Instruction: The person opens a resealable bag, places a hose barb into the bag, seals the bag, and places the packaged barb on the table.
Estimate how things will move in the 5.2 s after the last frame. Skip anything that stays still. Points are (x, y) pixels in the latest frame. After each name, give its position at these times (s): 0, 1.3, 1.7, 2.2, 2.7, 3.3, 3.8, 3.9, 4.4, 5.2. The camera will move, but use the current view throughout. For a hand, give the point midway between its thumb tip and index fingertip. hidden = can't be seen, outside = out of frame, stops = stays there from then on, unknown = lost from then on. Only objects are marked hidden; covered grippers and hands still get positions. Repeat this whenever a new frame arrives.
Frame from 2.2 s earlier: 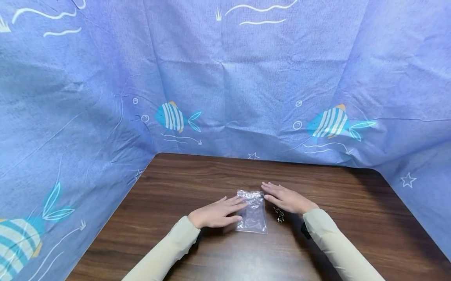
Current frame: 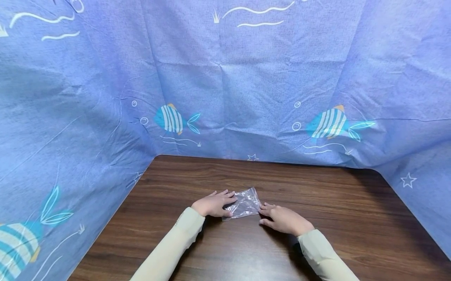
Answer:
left hand: (235, 209) (241, 200) (249, 197) (251, 198) (251, 202) stops
right hand: (261, 217) (261, 209) (263, 200) (261, 200) (258, 201) (255, 200) stops

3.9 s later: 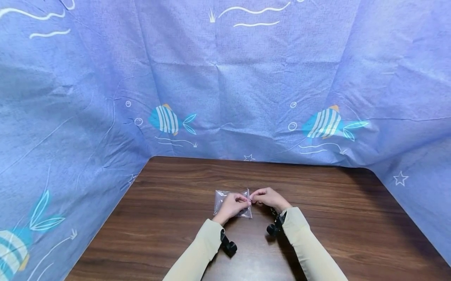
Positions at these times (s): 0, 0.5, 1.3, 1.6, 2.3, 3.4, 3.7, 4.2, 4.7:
left hand: (250, 205) (250, 205) (248, 205) (247, 205) (246, 203) (238, 201) stops
right hand: (251, 201) (250, 201) (252, 202) (252, 202) (253, 201) (260, 202) stops

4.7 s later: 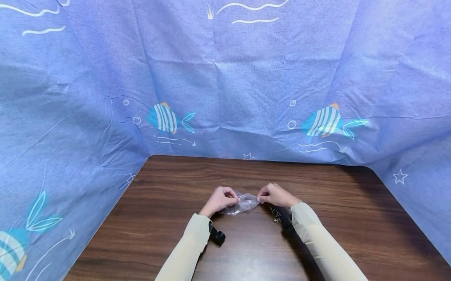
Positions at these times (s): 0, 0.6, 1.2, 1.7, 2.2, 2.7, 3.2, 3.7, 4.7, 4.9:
left hand: (239, 203) (245, 196) (249, 200) stops
right hand: (259, 202) (257, 200) (257, 201) (259, 200) (268, 204) (271, 208) (270, 210) (270, 210) (268, 204) (267, 202)

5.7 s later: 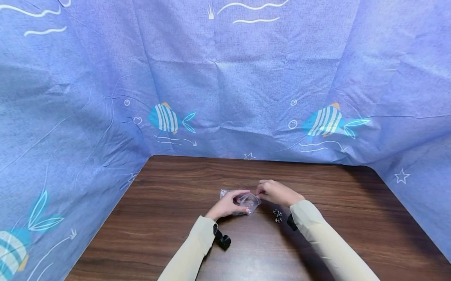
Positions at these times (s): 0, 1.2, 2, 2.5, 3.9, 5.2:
small metal hose barb: (257, 196) (248, 203) stops
small metal hose barb: (275, 211) (275, 211) (275, 211) (274, 210) (274, 210) (257, 196)
right hand: (258, 198) (256, 200) (273, 208) (276, 211) (276, 210) (258, 199)

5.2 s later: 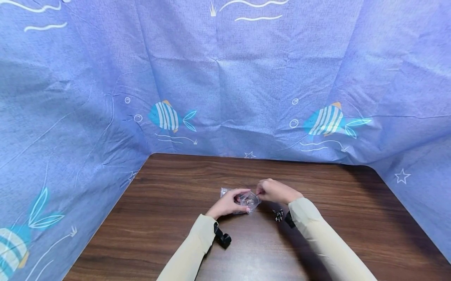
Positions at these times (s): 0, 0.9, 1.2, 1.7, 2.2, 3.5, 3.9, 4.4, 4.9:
right hand: (259, 198) (256, 199) (261, 201) (273, 206) (279, 209) (284, 212) stops

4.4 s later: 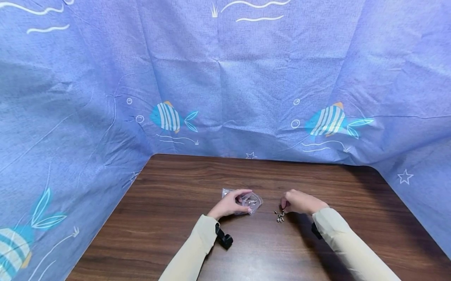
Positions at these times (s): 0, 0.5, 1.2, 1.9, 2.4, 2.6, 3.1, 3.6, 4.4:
small metal hose barb: (283, 212) (283, 210) (273, 202) (263, 197) (258, 196) (256, 195) (252, 203) stops
right hand: (286, 213) (285, 212) (275, 203) (264, 199) (259, 199) (258, 199) (260, 202) (273, 211) (278, 215)

